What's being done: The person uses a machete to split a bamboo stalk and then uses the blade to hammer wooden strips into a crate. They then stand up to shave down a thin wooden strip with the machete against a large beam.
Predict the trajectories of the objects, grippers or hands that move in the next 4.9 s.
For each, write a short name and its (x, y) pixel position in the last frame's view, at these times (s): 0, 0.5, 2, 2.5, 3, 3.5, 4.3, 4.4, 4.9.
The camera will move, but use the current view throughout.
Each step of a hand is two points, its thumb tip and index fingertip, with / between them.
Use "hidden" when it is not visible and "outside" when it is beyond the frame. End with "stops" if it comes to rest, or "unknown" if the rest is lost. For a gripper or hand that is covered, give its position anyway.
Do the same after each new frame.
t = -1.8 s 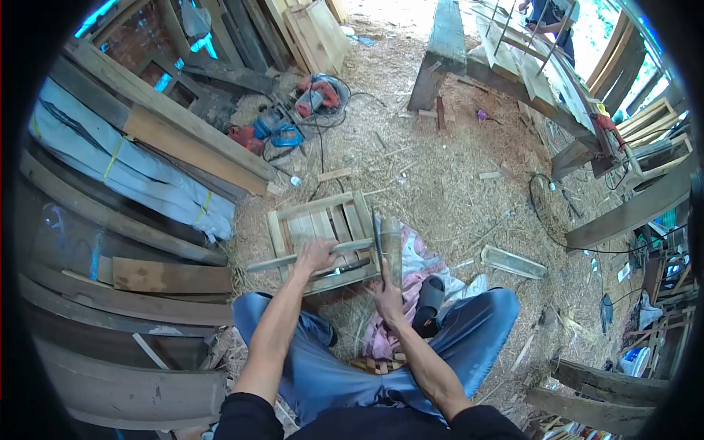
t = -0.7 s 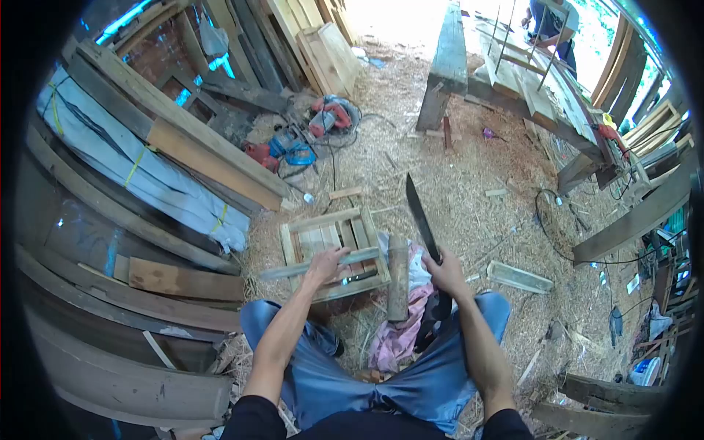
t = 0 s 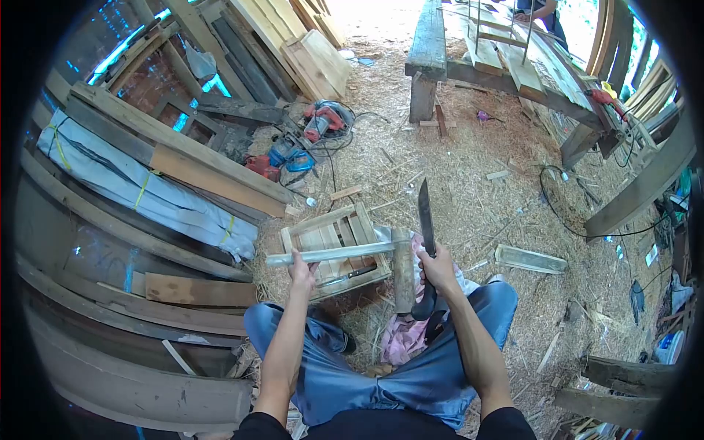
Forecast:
dark-bladed machete: (428, 236) (393, 264) (384, 259) (383, 261) (393, 242) (411, 226) (385, 265) (389, 257) (385, 266)
long flat wooden strip: (332, 254) (328, 262) (323, 259) (322, 260) (323, 262) stops
left hand: (292, 243)/(301, 246) (344, 263)/(339, 254) (352, 255)/(346, 251) (352, 257)/(348, 253) (350, 258)/(347, 253) (352, 260)/(348, 254) (355, 261)/(348, 258) (357, 260)/(352, 256) (358, 261)/(346, 260)
right hand: (418, 248)/(419, 246) (398, 276)/(405, 267) (391, 276)/(390, 297) (386, 277)/(392, 290) (383, 265)/(386, 275) (395, 255)/(383, 272) (390, 275)/(383, 298) (398, 263)/(385, 285) (392, 276)/(383, 298)

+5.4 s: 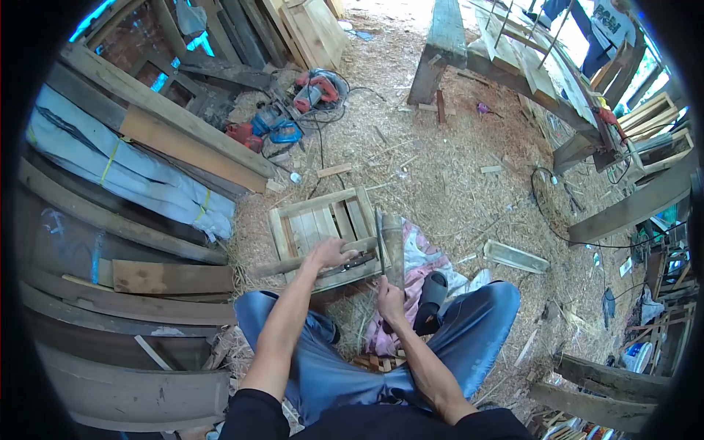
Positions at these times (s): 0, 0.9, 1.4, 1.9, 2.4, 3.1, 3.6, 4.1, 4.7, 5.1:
dark-bladed machete: (382, 255) (382, 256) (404, 271) (383, 253) (414, 218) (390, 255) (398, 201) (395, 225) (395, 226) (380, 218)
long flat wooden strip: (317, 257) (313, 255) (314, 255) (313, 255) (316, 257) (315, 255) (320, 213) (290, 231) (287, 249) (305, 273)
left hand: (355, 249)/(340, 243) (349, 248)/(343, 244) (346, 247)/(338, 241) (348, 248)/(341, 243) (353, 252)/(342, 248) (355, 250)/(343, 245) (330, 207)/(328, 204) (287, 214)/(285, 206) (255, 220)/(258, 217) (273, 245)/(266, 245)
right hand: (381, 272)/(381, 286) (385, 266)/(385, 282) (405, 280)/(403, 289) (383, 263)/(384, 275) (406, 248)/(393, 266) (388, 270)/(388, 278) (399, 236)/(417, 225) (397, 253)/(412, 240) (388, 242)/(395, 249) (371, 236)/(380, 239)

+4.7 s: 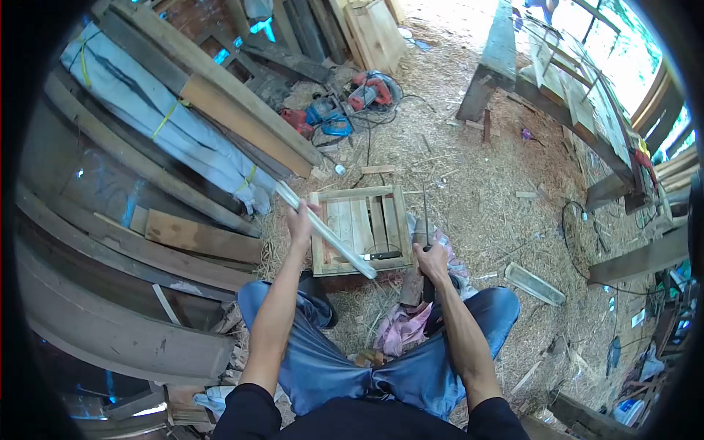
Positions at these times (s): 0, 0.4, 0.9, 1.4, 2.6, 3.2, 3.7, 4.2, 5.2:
dark-bladed machete: (427, 229) (414, 218) (410, 219) (413, 211) (424, 216) (403, 208) (430, 218) (390, 211) (338, 194)
long flat wooden strip: (323, 230) (335, 257) (335, 256) (333, 244) (342, 211) (341, 207) (346, 210) (331, 211) (330, 213)
left hand: (299, 198)/(301, 196) (310, 225)/(303, 225) (312, 222)/(307, 221) (317, 210)/(312, 208) (339, 200)/(334, 195) (344, 202)/(339, 195) (348, 203)/(344, 193) (330, 206)/(326, 197) (330, 208)/(331, 196)
right hand: (417, 242)/(423, 250) (403, 233)/(410, 238) (402, 238)/(409, 243) (400, 227)/(409, 231) (419, 238)/(422, 231) (406, 237)/(412, 220) (429, 244)/(434, 230) (394, 243)/(397, 220) (344, 232)/(334, 216)

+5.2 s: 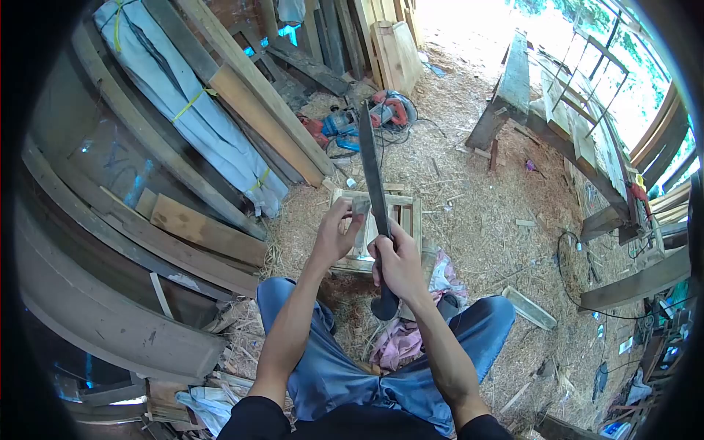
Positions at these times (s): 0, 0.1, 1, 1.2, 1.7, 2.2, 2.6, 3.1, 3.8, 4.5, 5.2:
dark-bladed machete: (377, 200) (381, 200) (396, 203) (401, 213) (409, 237) (472, 236) (483, 268) (413, 209) (359, 197) (454, 187) (492, 181)
long flat wooden strip: (359, 219) (361, 220) (367, 219) (360, 212) (349, 209) (432, 226) (434, 223) (352, 213) (348, 210) (407, 210) (468, 154)
left hand: (359, 214)/(361, 202) (364, 216)/(366, 203) (374, 222)/(368, 210) (368, 215)/(363, 205) (337, 184)/(337, 184) (435, 215)/(430, 204) (430, 217)/(427, 202) (355, 211)/(348, 201) (353, 220)/(349, 210) (410, 208)/(404, 198) (468, 142)/(463, 136)
right hand: (380, 236)/(370, 220) (384, 233)/(374, 221) (392, 231)/(384, 220) (397, 230)/(393, 214) (403, 257)/(404, 259) (467, 252)/(464, 239) (475, 279)/(474, 277) (412, 248)/(412, 224) (372, 222)/(369, 203) (450, 213)/(438, 204) (493, 186)/(487, 186)

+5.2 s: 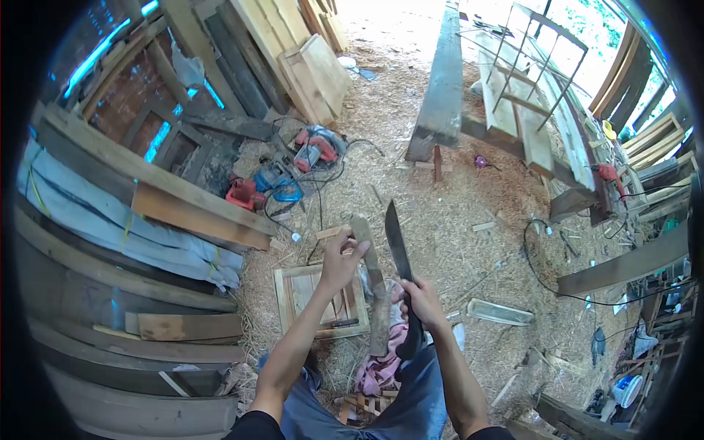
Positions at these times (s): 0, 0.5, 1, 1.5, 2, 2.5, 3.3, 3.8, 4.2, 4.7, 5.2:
dark-bladed machete: (404, 269) (569, 224) (558, 53) outside (471, 9) (477, 1) (469, 1) outside outside (487, 4) outside
long flat wooden strip: (370, 254) (463, 104) (464, 40) (455, 28) (465, 31) (465, 31) (464, 24) (468, 11) (466, 38) (472, 43) outside
left hand: (367, 241)/(362, 232) (453, 83)/(442, 82) (459, 27)/(445, 27) (459, 29)/(454, 28) (467, 31)/(460, 28) (468, 32)/(461, 30) (462, 22)/(456, 20) (473, 14)/(463, 7) (469, 36)/(460, 36) (475, 46)/(464, 41) (458, 10)/(447, 8)
right hand: (404, 277)/(398, 276) (576, 241)/(574, 253) (571, 61)/(558, 68) (482, 6)/(477, 10) (490, 16)/(475, 15) (496, 7)/(483, 9) (489, 8)/(486, 10) outside/(496, 3) (494, 5)/(494, 8) (507, 14)/(510, 19) outside

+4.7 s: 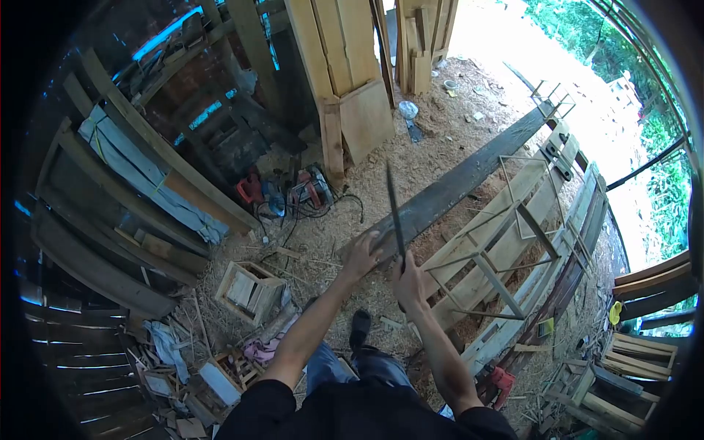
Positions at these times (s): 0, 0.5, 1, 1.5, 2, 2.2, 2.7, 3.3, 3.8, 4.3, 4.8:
dark-bladed machete: (398, 231) (412, 221) (420, 217) (419, 212) (419, 210) (405, 229) (401, 231) (401, 228) (412, 215) (408, 226) (410, 223)
long flat wooden strip: (382, 242) (390, 235) (402, 233) (398, 226) (400, 206) (390, 236) (391, 232) (390, 226) (403, 215) (397, 218) (405, 217)
left hand: (379, 247)/(374, 237) (364, 222)/(362, 212) (329, 259)/(327, 255) (314, 262)/(312, 256) (328, 268)/(327, 261) (330, 268)/(330, 262) (341, 262)/(343, 256) (343, 267)/(346, 265) (337, 275)/(340, 275) (341, 278)/(345, 276) (344, 270)/(348, 270)
right hand: (403, 255)/(407, 259) (416, 254)/(419, 254) (418, 255)/(423, 253) (418, 240)/(425, 239) (409, 241)/(416, 236) (402, 253)/(410, 247) (393, 264)/(398, 262) (399, 264)/(404, 261) (407, 253)/(411, 253) (403, 255)/(409, 256) (407, 255)/(407, 258)

